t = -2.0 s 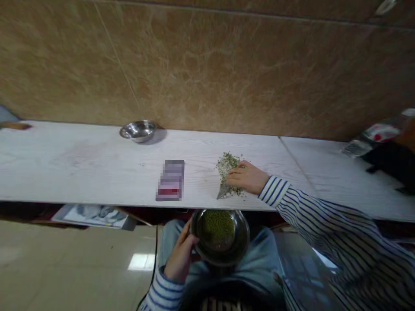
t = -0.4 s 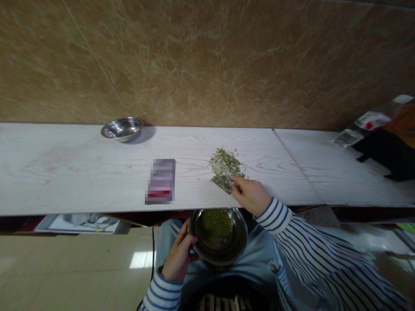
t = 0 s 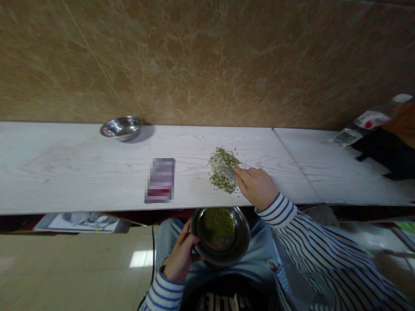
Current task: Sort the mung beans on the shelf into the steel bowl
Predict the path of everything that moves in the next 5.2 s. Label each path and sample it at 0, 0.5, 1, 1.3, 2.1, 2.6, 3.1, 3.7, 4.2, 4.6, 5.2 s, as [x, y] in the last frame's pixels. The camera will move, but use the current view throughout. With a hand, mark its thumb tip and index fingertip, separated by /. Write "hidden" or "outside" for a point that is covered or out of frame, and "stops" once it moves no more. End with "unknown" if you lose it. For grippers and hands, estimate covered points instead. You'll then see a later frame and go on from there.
small knife: [231, 174] [225, 187] [236, 192] [239, 197] [241, 199] [243, 200] [244, 200] [245, 200] [236, 199] [230, 199] [228, 196]
right hand: [238, 177]/[233, 170] [232, 194]/[225, 185] [244, 201]/[235, 191] [249, 206]/[240, 197] [252, 209]/[244, 199] [255, 210]/[247, 201] [256, 208]/[248, 199] [257, 211]/[248, 201] [247, 210]/[239, 200] [241, 208]/[233, 198] [239, 205]/[231, 195]

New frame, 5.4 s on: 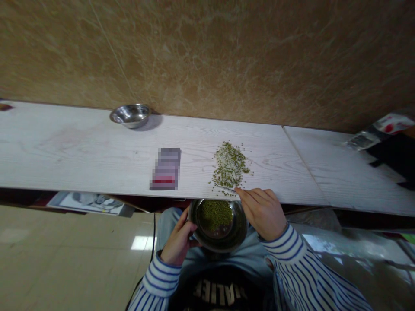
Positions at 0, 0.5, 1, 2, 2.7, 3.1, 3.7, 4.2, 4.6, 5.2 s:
small knife: [232, 190] [227, 188] [221, 183] [238, 189] [242, 200] [257, 195] [236, 182] [233, 191] [240, 196] [241, 197]
left hand: [196, 226]/[193, 206] [196, 225]/[193, 205] [192, 225]/[190, 205] [203, 222]/[201, 202] [202, 230]/[196, 208] [200, 233]/[194, 212] [200, 228]/[195, 208] [203, 228]/[197, 208] stops
right hand: [242, 200]/[234, 190] [236, 197]/[229, 186] [228, 189]/[223, 180] [249, 197]/[241, 190] [253, 208]/[246, 200] [268, 206]/[263, 197] [245, 191]/[240, 182] [243, 200]/[236, 190] [252, 205]/[244, 196] [253, 207]/[246, 198]

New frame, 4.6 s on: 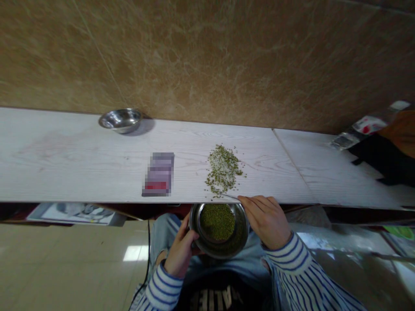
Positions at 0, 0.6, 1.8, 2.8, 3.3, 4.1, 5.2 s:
steel bowl holding mung beans: [219, 229] [219, 229] [217, 228] [210, 226] [219, 227] stops
small knife: [234, 198] [235, 200] [226, 195] [215, 199] [225, 199] [224, 179] [219, 177]
left hand: [198, 233]/[192, 212] [198, 232]/[192, 210] [195, 232]/[189, 211] [188, 232]/[183, 209] [197, 231]/[192, 209] stops
right hand: [246, 207]/[238, 198] [247, 208]/[240, 200] [236, 204]/[229, 195] [227, 202]/[218, 196] [238, 205]/[229, 198] [231, 183]/[228, 177] [228, 184]/[223, 179]

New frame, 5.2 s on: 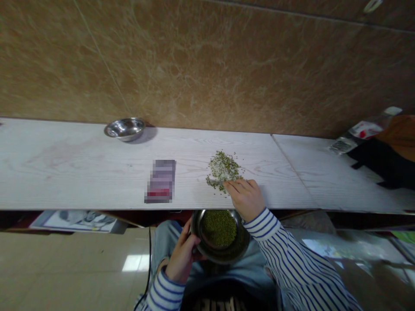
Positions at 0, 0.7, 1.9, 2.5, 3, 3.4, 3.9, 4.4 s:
small knife: [220, 183] [204, 174] [225, 195] [232, 194] [234, 198] [233, 200] [235, 202] [238, 204]
right hand: [229, 190]/[224, 185] [214, 172]/[211, 173] [238, 192]/[230, 191] [240, 200]/[235, 195] [243, 204]/[237, 198] [243, 207]/[237, 201] [246, 208]/[240, 202] [249, 210]/[242, 204]

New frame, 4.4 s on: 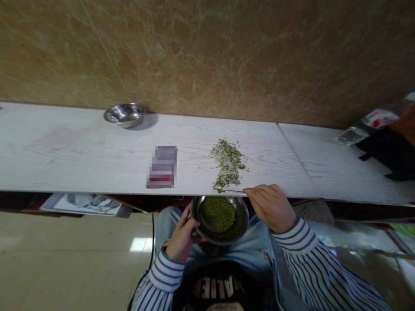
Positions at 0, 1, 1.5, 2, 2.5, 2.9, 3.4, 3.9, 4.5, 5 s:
small knife: [239, 191] [237, 191] [237, 191] [236, 191] [235, 192] [233, 191] [231, 191] [226, 188] [227, 198] [216, 182]
right hand: [249, 197]/[243, 191] [248, 197]/[241, 190] [248, 197]/[241, 190] [245, 197]/[239, 190] [245, 198]/[238, 190] [243, 196]/[236, 188] [240, 196]/[234, 189] [236, 193]/[230, 185] [238, 204]/[230, 196] [221, 193]/[218, 183]

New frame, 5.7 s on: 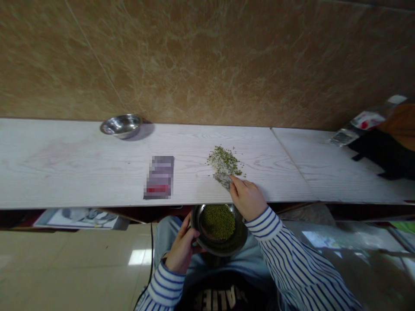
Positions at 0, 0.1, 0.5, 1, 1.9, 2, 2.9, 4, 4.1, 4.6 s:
small knife: [225, 181] [225, 181] [231, 180] [215, 170] [202, 188] [205, 190] [204, 180] [204, 182] [205, 177] [206, 178]
right hand: [232, 184]/[229, 177] [232, 184]/[229, 177] [243, 188]/[237, 179] [222, 177]/[219, 172] [212, 183]/[208, 187] [215, 184]/[209, 188] [212, 178]/[209, 177] [212, 182]/[208, 180] [213, 177]/[210, 175] [213, 178]/[210, 176]

